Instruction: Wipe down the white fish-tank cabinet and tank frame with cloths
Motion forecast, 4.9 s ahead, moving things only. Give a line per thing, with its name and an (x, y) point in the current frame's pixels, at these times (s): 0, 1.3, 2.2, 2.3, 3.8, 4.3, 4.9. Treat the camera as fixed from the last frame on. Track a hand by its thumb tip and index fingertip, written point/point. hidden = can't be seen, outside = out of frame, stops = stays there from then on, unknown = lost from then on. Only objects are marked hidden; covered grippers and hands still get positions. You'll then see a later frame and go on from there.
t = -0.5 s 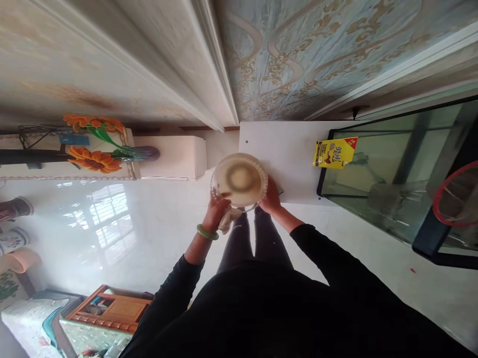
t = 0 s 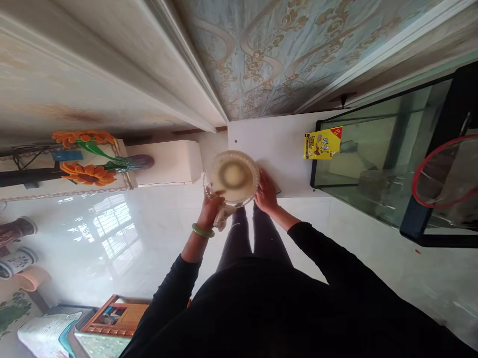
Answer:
glass bowl with scalloped rim: (233, 178) (249, 157) (262, 147) stops
yellow packet: (323, 144) (323, 144) (323, 144) (323, 144) (323, 144) (328, 138) (283, 193)
grey cloth with blue trim: (272, 185) (286, 141) (291, 174) (290, 175) (292, 176) (296, 186) (301, 128)
small crumpled white cloth: (223, 216) (239, 191) (253, 184) hidden (259, 186) (245, 182) (245, 182)
left hand: (223, 198)/(214, 186) (241, 173)/(232, 165) (254, 159)/(244, 154) unknown
right hand: (253, 186)/(249, 172) (274, 147)/(284, 132) (272, 181)/(279, 165) (273, 178)/(279, 163) (278, 184)/(284, 167) (276, 184)/(281, 172) (287, 140)/(297, 120)

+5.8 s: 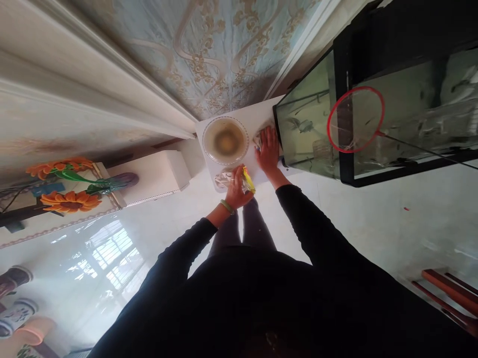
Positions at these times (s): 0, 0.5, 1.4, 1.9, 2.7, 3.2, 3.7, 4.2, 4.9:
yellow packet: (248, 180) (296, 208) outside outside outside outside outside outside outside
left hand: (251, 189)/(242, 165) (295, 222)/(301, 180) (407, 222)/(389, 168) (411, 215)/(395, 165) (423, 209)/(400, 160) (417, 204)/(404, 156) (423, 201)/(415, 150) (422, 204)/(413, 155) (385, 213)/(361, 168)
right hand: (254, 148)/(261, 130) (291, 196)/(276, 196) outside outside outside outside outside outside outside

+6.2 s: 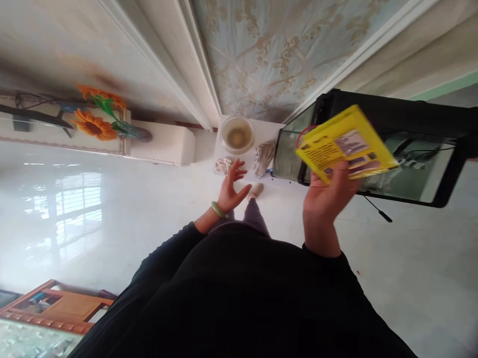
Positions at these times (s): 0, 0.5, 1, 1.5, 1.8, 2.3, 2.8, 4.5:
yellow packet: (345, 147) (259, 132) (247, 160) (238, 164) (235, 166) (233, 166) (239, 160) hidden
grey cloth with blue trim: (264, 157) (264, 157) (264, 157) (263, 150) (270, 129) (267, 128) (264, 157) (310, 213)
left hand: (250, 186)/(238, 159) (220, 185)/(208, 165) (233, 172)/(230, 159) (231, 172)/(233, 166) (227, 174)/(230, 168) (225, 172)/(228, 167) (231, 165)/(232, 161) (258, 169)/(257, 152)
right hand: (338, 163)/(345, 150) (260, 136)/(263, 136) (246, 161)/(245, 161) (252, 163)/(256, 156) (257, 134)/(263, 124) (256, 135)/(260, 126) (253, 164)/(260, 156) (306, 206)/(303, 205)

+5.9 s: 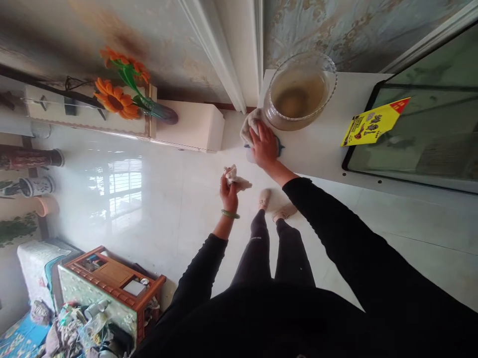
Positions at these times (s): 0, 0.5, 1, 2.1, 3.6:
grey cloth with blue trim: (256, 131) (269, 211) (253, 157) (255, 104) (429, 191)
small crumpled white cloth: (237, 179) (227, 191) (219, 200) (234, 204) (312, 139)
right hand: (250, 150)/(246, 133) (258, 201)/(262, 204) (280, 153)/(275, 135) (252, 120)/(246, 109) (444, 191)/(432, 184)

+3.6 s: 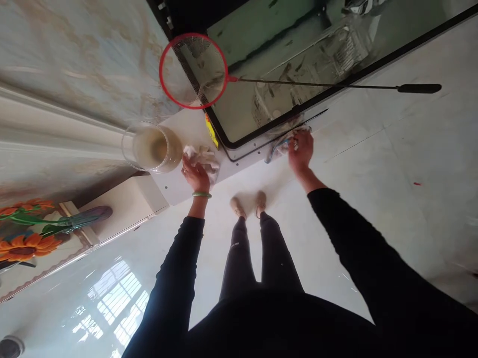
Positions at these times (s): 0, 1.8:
grey cloth with blue trim: (285, 142) (353, 97)
right hand: (288, 138)/(284, 136) (353, 98)/(344, 92)

